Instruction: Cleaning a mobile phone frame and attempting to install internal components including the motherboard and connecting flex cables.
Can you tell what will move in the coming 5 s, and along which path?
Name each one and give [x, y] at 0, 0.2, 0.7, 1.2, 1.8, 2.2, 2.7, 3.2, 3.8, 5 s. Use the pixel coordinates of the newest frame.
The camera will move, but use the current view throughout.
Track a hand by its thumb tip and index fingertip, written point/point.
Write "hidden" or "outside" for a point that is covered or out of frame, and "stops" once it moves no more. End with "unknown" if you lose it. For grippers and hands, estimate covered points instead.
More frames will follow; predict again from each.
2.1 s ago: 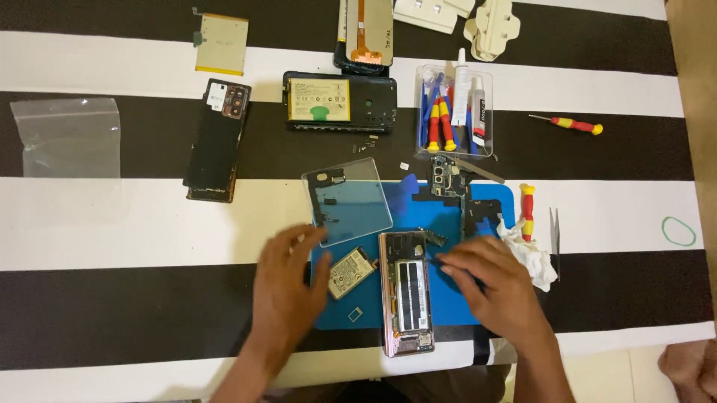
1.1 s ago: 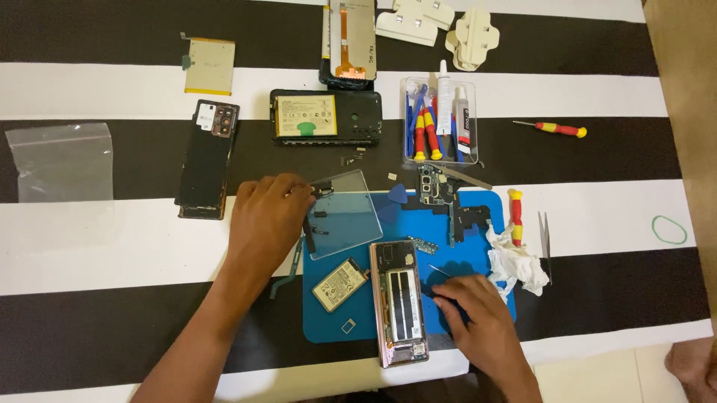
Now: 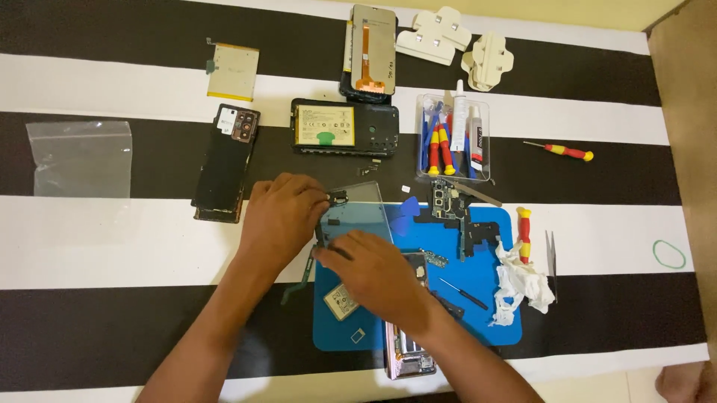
black charging board with long flex cable: [334, 199] [335, 199] [338, 222] [400, 270] [417, 317] [422, 330] [412, 309] [361, 220] [350, 209] [354, 214]
left hand: [321, 204]/[322, 198] [324, 201]/[324, 193] [317, 217]/[335, 197] [378, 290]/[390, 276] [403, 319]/[400, 285] [407, 345]/[406, 313] [392, 330]/[394, 304] [352, 225]/[355, 214] [335, 215]/[338, 206] [344, 216]/[344, 210]
right hand: [326, 262]/[315, 255] [324, 264]/[311, 256] [358, 233]/[350, 230] [428, 253]/[413, 252] [448, 320]/[443, 295] [447, 340]/[443, 318] [435, 319]/[430, 302] [388, 220]/[381, 201] [369, 230]/[355, 222] [372, 221]/[368, 207]

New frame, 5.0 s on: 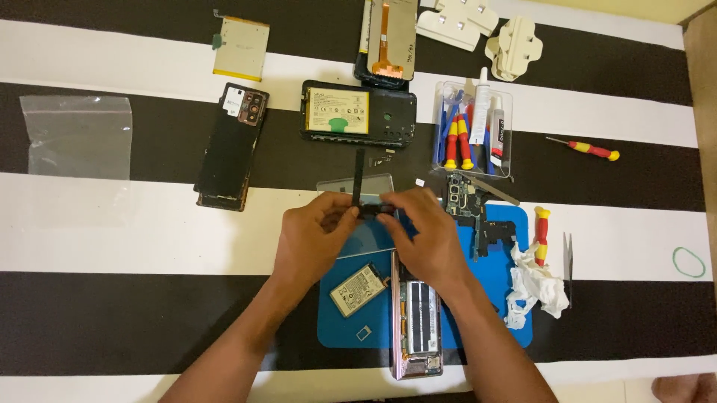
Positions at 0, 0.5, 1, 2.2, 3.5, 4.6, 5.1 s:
black charging board with long flex cable: [365, 207] [359, 218] [368, 214] [387, 190] [353, 213] stops
left hand: [354, 208]/[354, 202] [350, 200]/[353, 192] [366, 222]/[362, 195] [317, 190]/[326, 177] [349, 216]/[358, 207] [352, 216]/[355, 202] [347, 214]/[356, 199]
right hand: [383, 214]/[380, 199] [379, 220]/[374, 215] [395, 208]/[384, 205] [413, 199]/[400, 192] [492, 309]/[492, 292] [472, 317]/[478, 298] [452, 267]/[454, 242]

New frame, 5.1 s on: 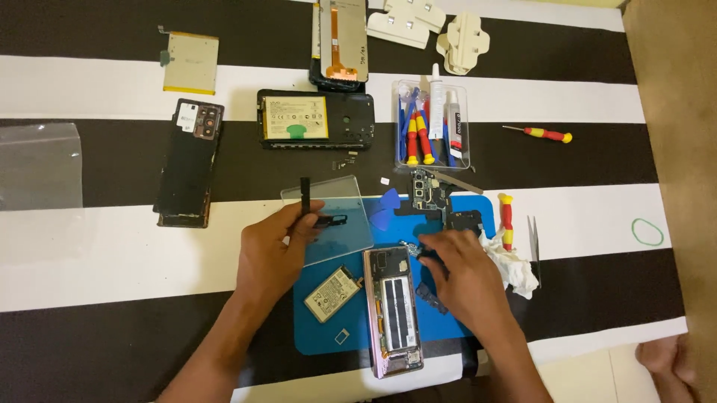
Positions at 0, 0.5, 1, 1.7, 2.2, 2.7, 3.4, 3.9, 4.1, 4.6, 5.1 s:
small green circuit board: [411, 249] [428, 248] [444, 259] [419, 248] stops
motherboard with camera module: [430, 193] [430, 193] [430, 193] [430, 193] [431, 193] [431, 193] [424, 195] [426, 200] [430, 213] [476, 259] [472, 258]
right hand: [422, 261]/[421, 236] [431, 255]/[430, 247] [447, 265]/[443, 256] [437, 233]/[435, 225] [442, 220]/[452, 219] [447, 217]/[455, 215] [416, 207]/[455, 170] [418, 214]/[455, 173] [424, 238]/[459, 186] [509, 278]/[446, 213] [509, 269]/[441, 214]

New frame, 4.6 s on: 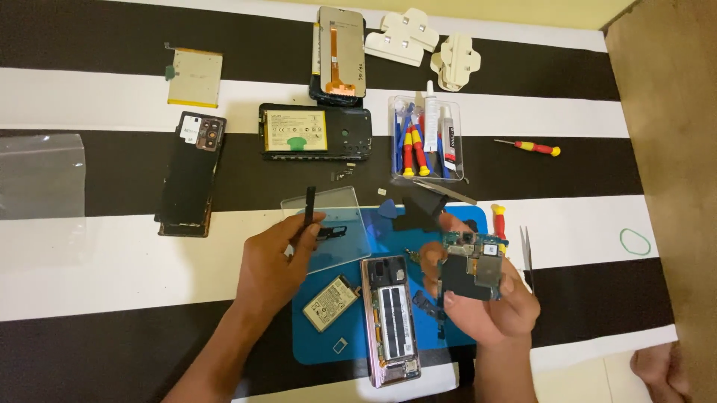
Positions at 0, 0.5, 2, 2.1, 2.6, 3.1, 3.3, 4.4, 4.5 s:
motherboard with camera module: [470, 265] [467, 264] [403, 217] stops
black plastic motherboard cover: [426, 207] [426, 207] hidden hidden [458, 235] [457, 238] [458, 239] [452, 241] [451, 242]
crumpled white tissue: [506, 278] [506, 278] [506, 278] [506, 278] [496, 304] [497, 309] [499, 310] stops
right hand: [501, 282]/[441, 221] [501, 274]/[437, 222] [418, 227]/[440, 203] [447, 223]/[463, 198] [472, 250]/[458, 219] [467, 253]/[457, 220] [468, 255]/[460, 222] [470, 267]/[465, 221] [467, 256]/[470, 219]

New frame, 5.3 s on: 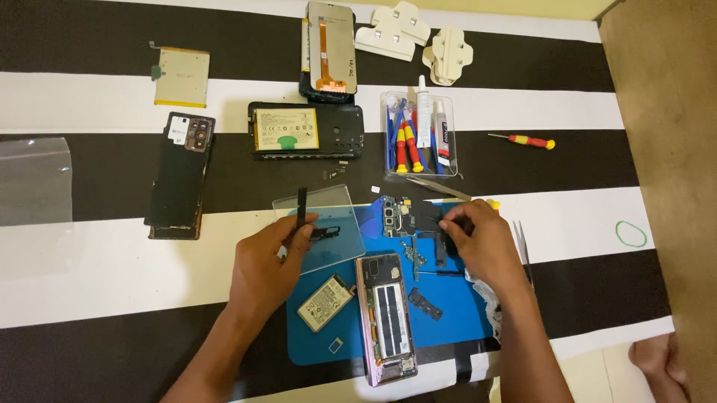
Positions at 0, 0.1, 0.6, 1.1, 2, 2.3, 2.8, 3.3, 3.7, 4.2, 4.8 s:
black charging board with long flex cable: [315, 229] [314, 231] [284, 213] [295, 225] [380, 342] [381, 349] [426, 324] [422, 324] [411, 331] [407, 326] [396, 349]
left hand: [305, 226]/[314, 216] [304, 227]/[314, 216] [272, 211]/[284, 202] [282, 220]/[291, 210] [377, 347]/[378, 324] [378, 355]/[379, 334] [362, 350]/[369, 331] [368, 355]/[371, 332] [378, 359]/[381, 332] [378, 357]/[381, 328] [380, 343]/[379, 330]
right hand: [446, 224]/[445, 217] [445, 225]/[444, 221] [381, 235]/[371, 230] [352, 247]/[330, 235] [393, 364]/[384, 332] [392, 369]/[386, 341] [417, 345]/[425, 324] [423, 346]/[427, 321] [427, 348]/[413, 319] [425, 348]/[405, 332] [411, 367]/[403, 333]

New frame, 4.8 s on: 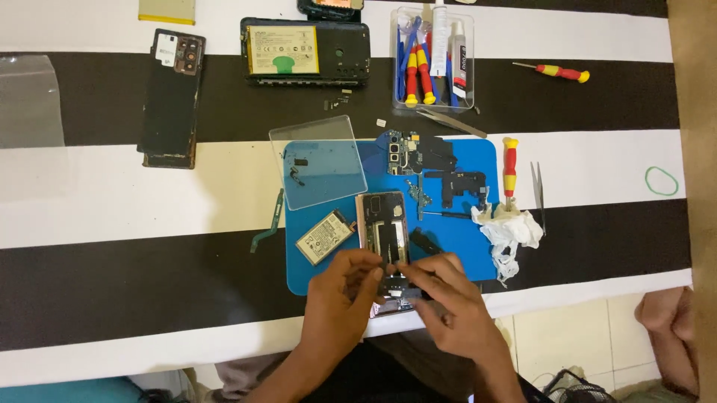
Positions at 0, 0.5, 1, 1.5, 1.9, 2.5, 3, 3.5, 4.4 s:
black charging board with long flex cable: [395, 280] [400, 286] [427, 271] [424, 270] [417, 272] [413, 273] [416, 272] [407, 274] [405, 273]
left hand: [379, 274]/[379, 262] [381, 284]/[379, 267] [356, 277]/[367, 264] [357, 308]/[372, 292] [365, 311]/[375, 294] [360, 311]/[372, 296] [349, 298]/[365, 277] [348, 292]/[364, 273] [319, 230]/[323, 213]
right hand: [410, 299]/[403, 264] [409, 300]/[410, 281] [435, 280]/[442, 261] [433, 282]/[438, 262] [430, 281]/[434, 262] [424, 287]/[427, 264] [426, 284]/[431, 263] [423, 285]/[427, 264] [419, 285]/[424, 265]

